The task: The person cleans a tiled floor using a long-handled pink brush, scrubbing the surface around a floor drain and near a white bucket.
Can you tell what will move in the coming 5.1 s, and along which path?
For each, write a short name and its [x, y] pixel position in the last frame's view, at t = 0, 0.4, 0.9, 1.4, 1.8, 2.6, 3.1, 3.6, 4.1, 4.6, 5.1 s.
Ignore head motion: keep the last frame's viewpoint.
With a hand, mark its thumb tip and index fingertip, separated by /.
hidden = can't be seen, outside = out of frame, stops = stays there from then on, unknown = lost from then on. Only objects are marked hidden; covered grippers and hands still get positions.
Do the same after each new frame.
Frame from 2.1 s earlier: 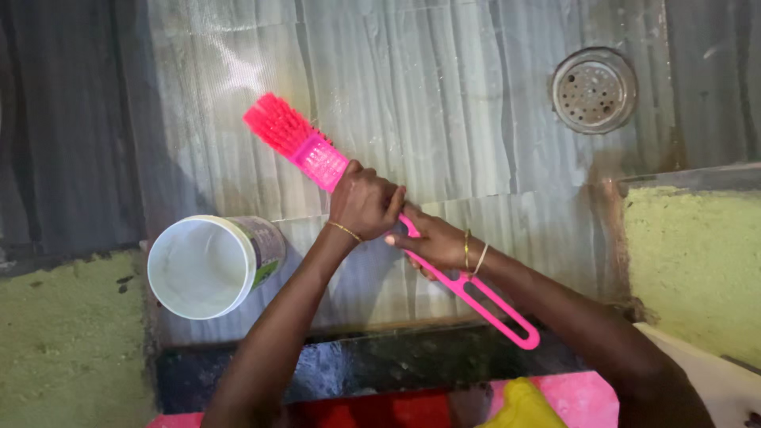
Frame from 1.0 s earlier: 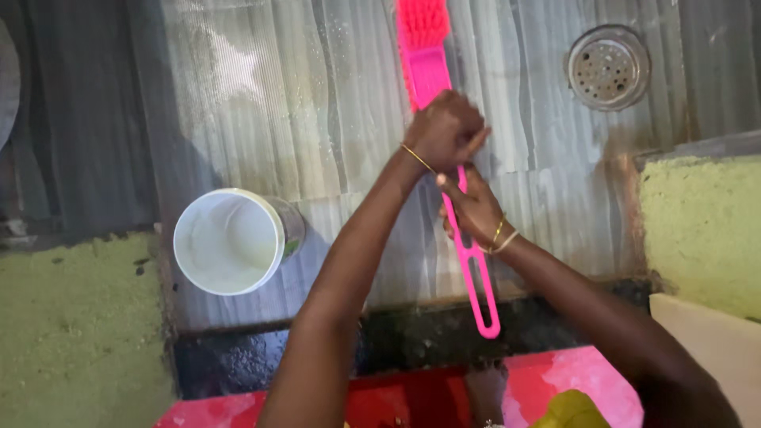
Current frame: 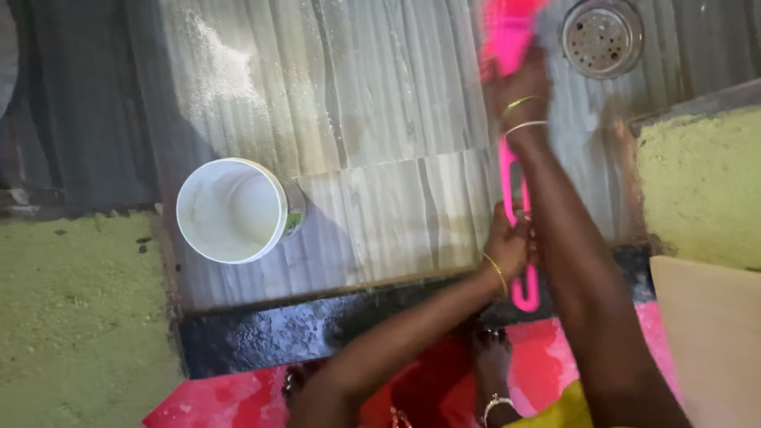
long-handled pink scrub brush: [514, 143] [495, 134] [441, 123] [412, 103] [403, 169] [417, 181] [445, 174] [452, 146] [503, 151] [505, 131] [454, 99]
left hand: [533, 223]/[530, 215] [523, 193]/[519, 181] [477, 152]/[479, 139] [434, 117]/[437, 108] [436, 179]/[437, 168] [453, 206]/[459, 197] [477, 197]/[493, 211] [483, 181]/[497, 194] [537, 163]/[543, 171] [518, 162]/[523, 170] [476, 126]/[491, 141]
right hand: [494, 65]/[531, 43] [462, 62]/[493, 41] [397, 89]/[408, 40] [358, 29]/outside [343, 120]/[348, 61] [355, 139]/[365, 86] [403, 121]/[424, 69] [408, 84]/[437, 38] [464, 75]/[496, 29] [475, 58]/[514, 13] [416, 31]/outside

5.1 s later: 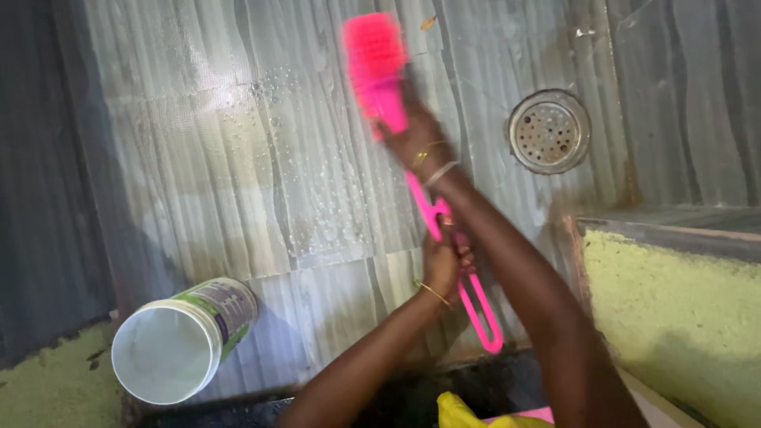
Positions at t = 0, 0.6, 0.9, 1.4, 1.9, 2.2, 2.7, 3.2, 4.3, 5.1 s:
long-handled pink scrub brush: [421, 188] [398, 202] [339, 143] [353, 138] [423, 156] [509, 151] [550, 135] [451, 173] [309, 209] [386, 244]
left hand: [442, 216]/[457, 229] [419, 225]/[433, 236] [373, 175]/[371, 158] [381, 159]/[394, 159] [449, 184]/[464, 192] [511, 173]/[524, 186] [556, 170]/[560, 186] [470, 210]/[487, 230] [363, 238]/[381, 242] [414, 270]/[420, 283]
right hand: [383, 122]/[404, 81] [348, 141]/[353, 113] [264, 65]/[288, 42] [287, 60]/[300, 48] [389, 84]/[405, 67] [492, 63]/[516, 57] [547, 51]/[577, 41] [411, 97]/[450, 49] [253, 164]/[265, 107] [325, 169]/[351, 128]

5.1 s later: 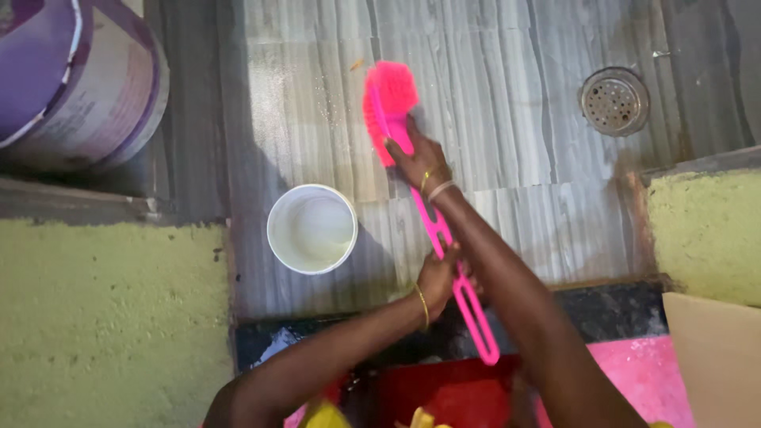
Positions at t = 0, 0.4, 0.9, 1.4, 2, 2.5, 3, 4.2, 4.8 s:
long-handled pink scrub brush: [430, 214] [353, 157] [324, 173] [432, 216] [455, 263] [499, 262] [492, 253] [434, 202] [452, 163]
left hand: [453, 242]/[458, 255] [383, 190]/[397, 192] [363, 218]/[371, 230] [464, 255]/[469, 259] [478, 315]/[492, 332] [502, 324]/[505, 345] [497, 317]/[502, 337] [468, 275]/[479, 281] [476, 245]/[481, 241]
right hand: [382, 139]/[408, 106] [306, 98]/[332, 54] [280, 117]/[306, 76] [391, 144]/[404, 127] [420, 190]/[438, 158] [495, 185]/[514, 168] [486, 180]/[519, 157] [392, 138]/[409, 116] [422, 81]/[439, 75]

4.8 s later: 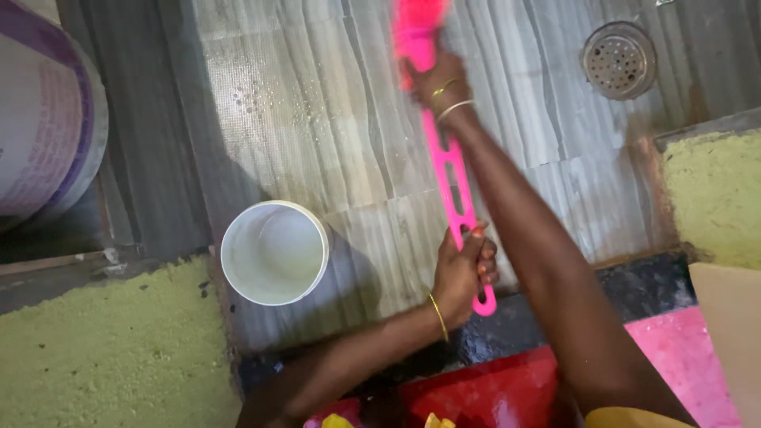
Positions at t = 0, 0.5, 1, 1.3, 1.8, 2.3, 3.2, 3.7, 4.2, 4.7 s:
long-handled pink scrub brush: [442, 145] [503, 138] [568, 148] [513, 171] [483, 241] [536, 215] [578, 174] [563, 194] [493, 210] [493, 170]
left hand: [479, 230]/[483, 225] [509, 221]/[515, 217] [545, 238]/[551, 238] [535, 260]/[542, 269] [531, 325]/[544, 347] [541, 299]/[551, 321] [569, 272]/[577, 287] [562, 293]/[569, 316] [516, 304]/[525, 327] [499, 189]/[506, 200]
right hand: [399, 59]/[416, 51] [482, 42]/[496, 44] [565, 59]/[594, 46] [502, 98]/[529, 82] [449, 164]/[469, 130] [523, 133]/[525, 121] [579, 100]/[630, 79] [558, 111]/[602, 84] [461, 141]/[492, 119] [445, 110]/[469, 75]

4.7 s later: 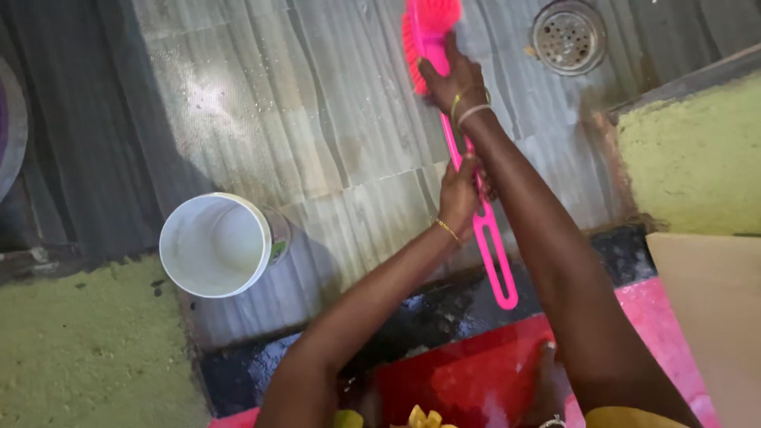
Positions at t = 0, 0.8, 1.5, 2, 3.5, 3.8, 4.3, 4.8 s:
long-handled pink scrub brush: [459, 143] [395, 138] [276, 164] [328, 186] [382, 135] [387, 141] [343, 146] [404, 98]
left hand: [466, 161]/[474, 172] [435, 175]/[434, 173] [352, 188]/[340, 171] [413, 207]/[415, 203] [391, 123]/[366, 121] [397, 121]/[369, 120] [350, 127]/[321, 137] [408, 78]/[387, 79]
right hand: [406, 83]/[430, 47] [328, 85]/[336, 60] [191, 121]/[205, 94] [259, 136]/[273, 112] [433, 168]/[423, 132] [440, 161]/[428, 127] [396, 156]/[380, 127] [437, 141]/[435, 96]

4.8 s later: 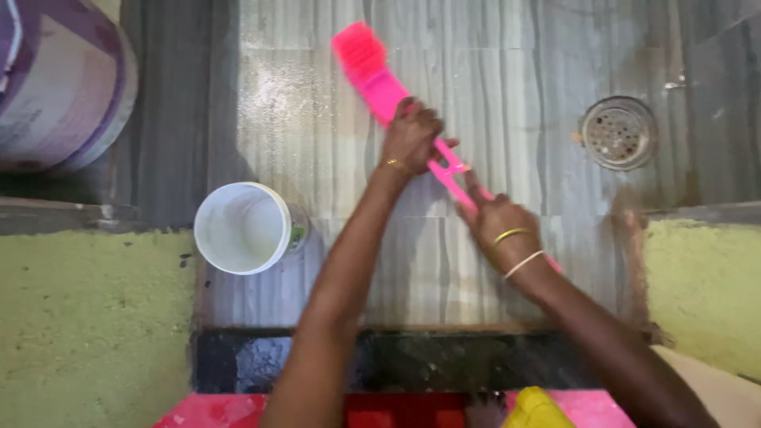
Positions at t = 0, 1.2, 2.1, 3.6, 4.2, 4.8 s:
long-handled pink scrub brush: [438, 157] [412, 207] [421, 188] [426, 235] [401, 174] [442, 186]
left hand: [446, 139]/[426, 135] [431, 179]/[418, 182] [431, 167]/[415, 163] [421, 198]/[413, 183] [385, 175]/[400, 156] [462, 222]/[461, 210]
right hand: [457, 205]/[466, 164] [462, 266]/[459, 213] [504, 237]/[457, 187] [466, 291]/[436, 220] [410, 219]/[421, 175] [397, 127]/[408, 124]

